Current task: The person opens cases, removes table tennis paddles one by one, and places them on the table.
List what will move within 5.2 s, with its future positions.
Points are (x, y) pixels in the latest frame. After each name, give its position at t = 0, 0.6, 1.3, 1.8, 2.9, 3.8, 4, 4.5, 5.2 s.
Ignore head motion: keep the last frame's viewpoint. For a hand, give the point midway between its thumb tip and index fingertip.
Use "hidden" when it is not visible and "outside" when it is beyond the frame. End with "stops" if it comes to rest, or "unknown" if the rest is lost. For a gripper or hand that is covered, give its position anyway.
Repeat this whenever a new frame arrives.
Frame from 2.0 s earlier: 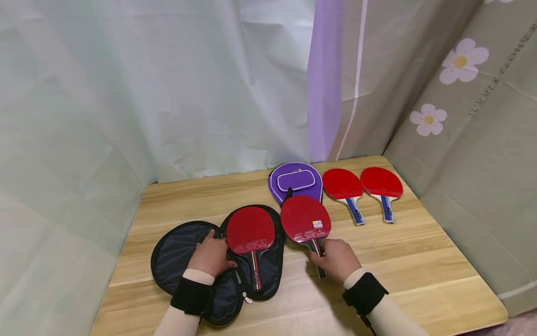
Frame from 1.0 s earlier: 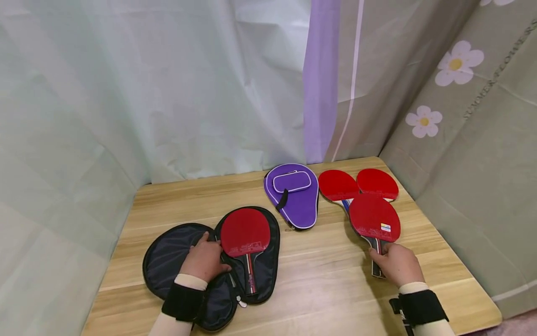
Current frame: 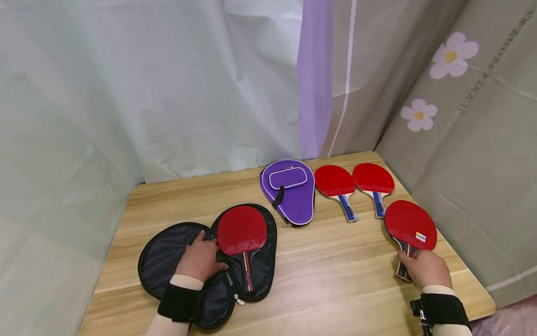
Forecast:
red paddle with black handle and sticker: (409, 231) (419, 237) (420, 237) stops
right hand: (398, 263) (410, 266) (410, 270) (410, 274) (345, 233) (257, 248) (246, 256) (238, 269) (242, 269)

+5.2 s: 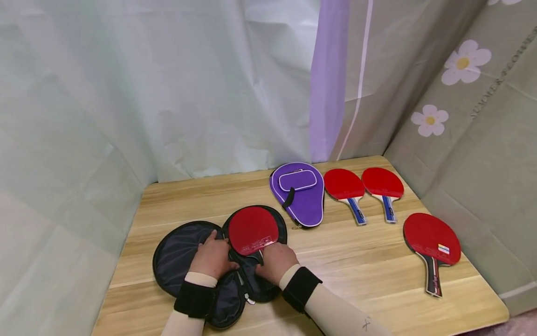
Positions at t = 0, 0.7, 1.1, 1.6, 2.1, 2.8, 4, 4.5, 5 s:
red paddle with black handle: (255, 235) (256, 234) (271, 230) (300, 233) (328, 236) (346, 242) (359, 251) stops
right hand: (254, 269) (263, 264) (277, 261) (306, 266) (333, 271) (351, 278) (369, 287) stops

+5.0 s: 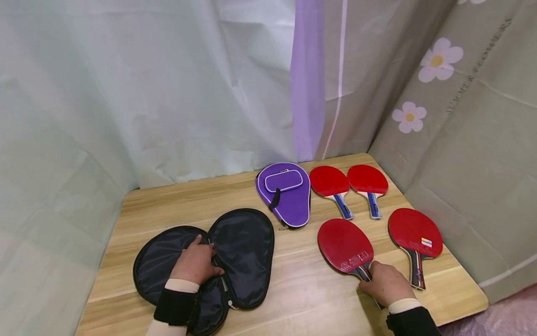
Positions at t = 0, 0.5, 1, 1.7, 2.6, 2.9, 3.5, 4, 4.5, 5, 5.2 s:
green paddle case with black lining: (211, 269) (211, 269) (211, 269) (211, 269) (211, 269) (211, 269) (210, 268) (223, 262) (234, 260) (241, 257) (242, 256)
right hand: (358, 286) (357, 286) (342, 257) (253, 239) (224, 258) (225, 258) (224, 259) (229, 257) (237, 250) (248, 237) (249, 237)

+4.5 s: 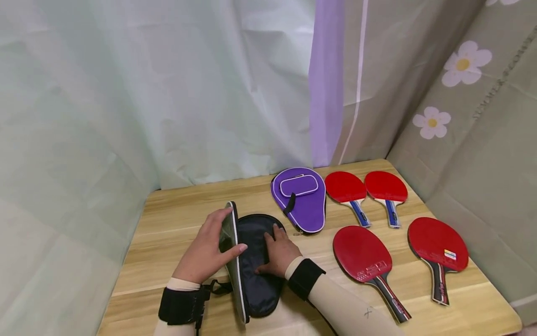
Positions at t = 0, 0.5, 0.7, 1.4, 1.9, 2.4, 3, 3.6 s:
green paddle case with black lining: (248, 262) (255, 260) (256, 260) (256, 262) (255, 261) (253, 254) (250, 244) (248, 228)
left hand: (229, 228) (244, 241) (246, 241) (244, 241) (245, 241) (253, 252) (261, 276) (256, 254)
right hand: (251, 252) (262, 240) (263, 240) (273, 248) (267, 262) (259, 265) (259, 253) (277, 254)

